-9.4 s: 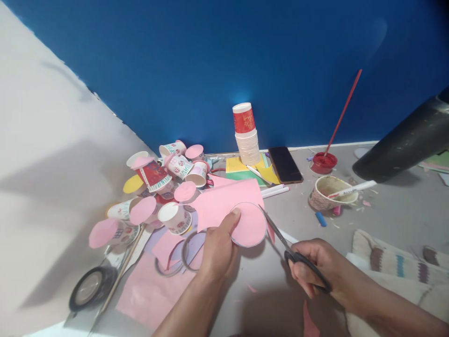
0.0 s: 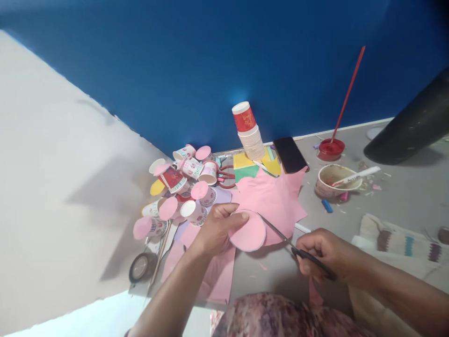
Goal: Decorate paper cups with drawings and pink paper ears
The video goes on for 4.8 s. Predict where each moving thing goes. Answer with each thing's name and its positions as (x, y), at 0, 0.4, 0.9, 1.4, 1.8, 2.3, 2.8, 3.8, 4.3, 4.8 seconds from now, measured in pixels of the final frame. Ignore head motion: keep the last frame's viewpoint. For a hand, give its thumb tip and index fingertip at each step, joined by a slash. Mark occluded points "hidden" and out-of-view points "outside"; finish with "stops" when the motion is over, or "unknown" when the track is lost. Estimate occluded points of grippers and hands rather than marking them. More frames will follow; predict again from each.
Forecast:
black-handled scissors: (290, 246) (292, 246) (292, 248) (293, 248) (294, 249) (295, 250) (296, 251) (300, 248) stops
large pink paper sheet: hidden (276, 205) (278, 206) (279, 208) (281, 210) (284, 211) (287, 211) (293, 211) (295, 214) (302, 219)
pink paper circle: hidden (250, 231) (252, 234) (251, 236) (253, 238) stops
right hand: (292, 269)/(305, 272) (293, 269)/(303, 274) (292, 271)/(306, 277) (294, 269)/(306, 276) (293, 271)/(306, 277) (295, 274)/(308, 278) (298, 279)/(314, 281) (304, 277)/(318, 278) stops

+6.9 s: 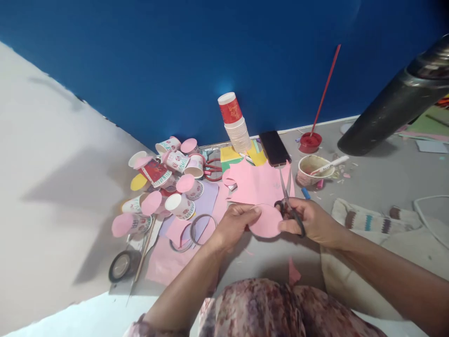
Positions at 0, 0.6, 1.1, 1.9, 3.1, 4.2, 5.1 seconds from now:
black-handled scissors: (287, 202) (287, 203) (278, 208) (288, 201) (285, 203) stops
left hand: (268, 209)/(267, 221) (261, 210)/(254, 215) (263, 214)/(259, 217) (257, 217)/(266, 218) (264, 213)/(273, 222) (272, 215)/(272, 229) (275, 221)/(273, 230)
right hand: (274, 230)/(279, 218) (271, 224)/(280, 220) (265, 234)/(276, 227) (276, 218)/(275, 207) (274, 216)/(278, 212) (274, 220)/(278, 214) (273, 223)/(277, 216)

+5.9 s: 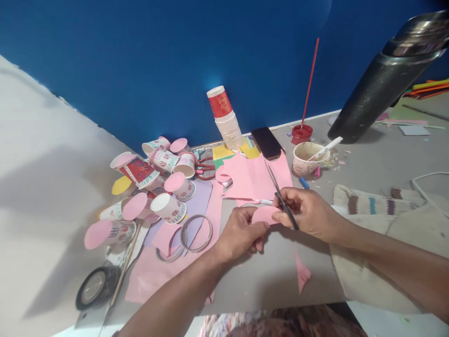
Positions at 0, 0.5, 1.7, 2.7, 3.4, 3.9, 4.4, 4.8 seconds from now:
black-handled scissors: (280, 196) (277, 202) (283, 198) (284, 185) (271, 220) stops
pink paper circle: (265, 215) (269, 217) (268, 209) (260, 208) (238, 194) stops
left hand: (272, 227)/(268, 232) (279, 225)/(273, 230) (260, 206)/(267, 222) (255, 211)/(251, 216) (234, 199)/(234, 204) stops
right hand: (273, 219)/(276, 211) (275, 226)/(284, 219) (278, 218)/(279, 212) (269, 208)/(276, 198) (267, 246)/(282, 243) (267, 242)/(290, 241) (266, 241)/(295, 236) (266, 244)/(295, 238)

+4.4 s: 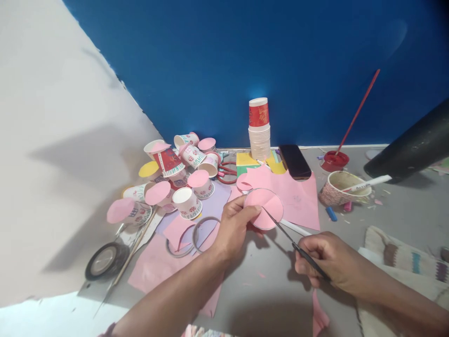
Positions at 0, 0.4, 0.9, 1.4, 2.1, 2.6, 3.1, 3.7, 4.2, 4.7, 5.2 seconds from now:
black-handled scissors: (295, 244) (294, 245) (295, 245) (297, 238) (304, 254) (274, 225) (289, 241) (305, 260) stops
pink paper circle: (264, 209) (264, 209) (265, 210) (260, 208) (288, 238) (303, 255) (274, 212) (290, 234) (291, 229) (297, 240) (293, 245)
left hand: (263, 208)/(262, 215) (263, 210)/(263, 216) (263, 211)/(263, 216) (270, 215)/(267, 220) (297, 245)/(291, 246) (308, 259)/(299, 259) (273, 214)/(265, 230) (286, 226)/(281, 220) (294, 236)/(285, 223) (293, 232)/(290, 243) (288, 234)/(286, 238)
right hand: (286, 266)/(318, 269) (285, 269)/(317, 272) (285, 270)/(317, 271) (286, 259)/(311, 264) (287, 268)/(291, 259) (297, 261)/(300, 260) (291, 242)/(294, 251) (296, 246)/(309, 254) (302, 226)/(310, 238) (304, 227)/(306, 236) (300, 236)/(303, 245)

